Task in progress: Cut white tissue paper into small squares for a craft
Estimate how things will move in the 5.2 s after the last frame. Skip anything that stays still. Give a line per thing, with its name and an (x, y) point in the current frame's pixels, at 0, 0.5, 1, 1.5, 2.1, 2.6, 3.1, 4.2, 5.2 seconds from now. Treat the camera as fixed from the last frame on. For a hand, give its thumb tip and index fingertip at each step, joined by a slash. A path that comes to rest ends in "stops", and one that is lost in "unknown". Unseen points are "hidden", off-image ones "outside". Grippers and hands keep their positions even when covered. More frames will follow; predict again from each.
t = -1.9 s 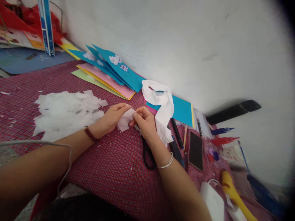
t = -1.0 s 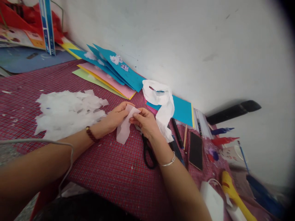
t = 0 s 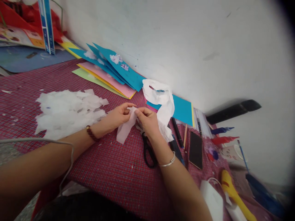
black-handled scissors: (148, 149) (148, 149) (148, 149) (148, 149) (148, 149) (148, 149) (146, 147) (151, 154) (121, 170)
white tissue strip: (127, 125) (170, 103) (139, 125) (132, 121) (134, 113) (134, 129) (133, 120) (69, 140) (86, 126)
right hand: (135, 111)/(135, 114) (191, 97)/(188, 102) (142, 112)/(142, 117) (143, 107)/(144, 113) (142, 108)/(143, 113) (145, 114)/(147, 115) (149, 151)/(151, 138) (155, 155)/(153, 137) (118, 181)/(117, 154)

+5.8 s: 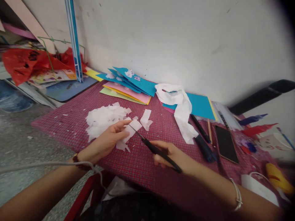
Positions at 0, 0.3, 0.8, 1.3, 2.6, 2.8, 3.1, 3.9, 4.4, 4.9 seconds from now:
black-handled scissors: (154, 149) (155, 149) (159, 152) (153, 148) (154, 148) (153, 148) (154, 143) (153, 146) (151, 142) (154, 152)
white tissue strip: (129, 133) (129, 133) (122, 133) (127, 136) (128, 133) (128, 133) (127, 132) (129, 132) (128, 129) (129, 128)
left hand: (131, 134)/(133, 122) (132, 134)/(133, 122) (123, 130)/(119, 127) (130, 132)/(126, 132) (130, 131)/(126, 130) (131, 130)/(127, 129) (131, 133)/(130, 132) (133, 132)/(132, 131) (131, 131)/(129, 130) (130, 131)/(127, 133)
right hand: (151, 160)/(143, 146) (152, 160)/(145, 145) (159, 164)/(152, 158) (150, 163)/(145, 154) (149, 164)/(144, 149) (149, 162)/(144, 149) (150, 153)/(146, 146) (149, 163)/(145, 151) (148, 154)/(146, 146) (149, 164)/(145, 150)

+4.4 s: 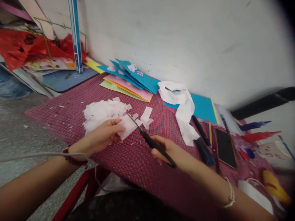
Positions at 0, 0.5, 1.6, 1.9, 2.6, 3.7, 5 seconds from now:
black-handled scissors: (151, 142) (153, 154) (201, 150) (202, 144) (214, 149) (220, 162) outside
white tissue strip: (147, 117) (147, 117) (147, 117) (147, 117) (147, 117) (147, 117) (166, 130)
left hand: (131, 129)/(128, 128) (129, 129)/(126, 130) (142, 148)/(144, 148) (138, 144)/(138, 147) (124, 105)/(121, 105) unknown
right hand: (147, 155)/(145, 145) (147, 165)/(144, 149) (164, 127)/(161, 133) (162, 126)/(160, 130) (164, 126)/(161, 131) (167, 130)/(166, 127) (169, 135)/(168, 132)

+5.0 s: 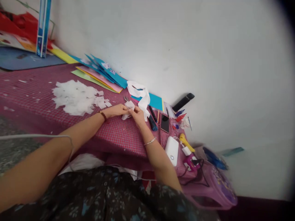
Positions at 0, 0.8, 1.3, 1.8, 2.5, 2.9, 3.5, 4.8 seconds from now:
white tissue strip: (129, 109) (128, 112) (125, 111) (123, 105) (128, 109) (129, 109) (129, 110) (130, 117)
left hand: (132, 113)/(125, 118) (129, 111)/(129, 113) (128, 108)/(128, 108) (122, 98)/(123, 98) (128, 108)/(131, 106) (129, 109)/(131, 106) (129, 110)/(131, 108) (133, 111)/(133, 112)
right hand: (130, 109)/(130, 110) (133, 107)/(136, 108) (133, 108)/(133, 105) (132, 107)/(132, 106) (138, 105)/(131, 108) (135, 109)/(132, 110) (135, 108)/(132, 110) (131, 112)/(132, 107)

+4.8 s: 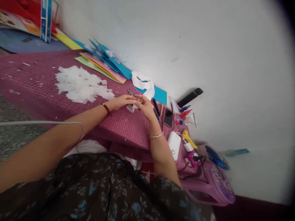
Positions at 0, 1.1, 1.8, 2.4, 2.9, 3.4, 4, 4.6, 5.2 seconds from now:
white tissue strip: (132, 107) (120, 88) (129, 92) (130, 95) (132, 102) (117, 100) (129, 81) (135, 85) (120, 72)
left hand: (136, 102)/(136, 102) (124, 83)/(117, 85) (130, 89)/(126, 92) (131, 92)/(127, 95) (130, 95)/(129, 97) (114, 97)/(114, 97) (127, 82)/(124, 84) (129, 90)/(127, 90) (119, 72)/(115, 75)
right hand: (134, 102)/(135, 97) (134, 102)/(133, 102) (134, 105)/(133, 104) (132, 104)/(132, 102) (138, 102)/(138, 105) unknown

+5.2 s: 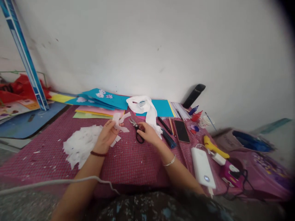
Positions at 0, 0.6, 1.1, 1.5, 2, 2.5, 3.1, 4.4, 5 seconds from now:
black-handled scissors: (138, 130) (141, 129) (134, 153) (129, 154) (134, 146) (143, 161) (145, 154) (138, 161) (136, 158)
white tissue strip: (118, 120) (114, 131) (106, 150) (106, 151) (109, 164) (110, 170) (113, 167) hidden (111, 166)
left hand: (117, 122)/(114, 124) (114, 133)/(115, 130) (107, 149)/(108, 153) (107, 149)/(108, 155) (111, 151)/(112, 154) (108, 157)/(107, 159) (108, 159)/(108, 156) unknown
right hand: (137, 131)/(136, 125) (144, 134)/(142, 127) (141, 163)/(131, 151) (131, 164)/(125, 152) (136, 153)/(133, 144) (146, 172)/(138, 157) (147, 163)/(142, 154) (140, 172)/(132, 158) (137, 166)/(133, 158)

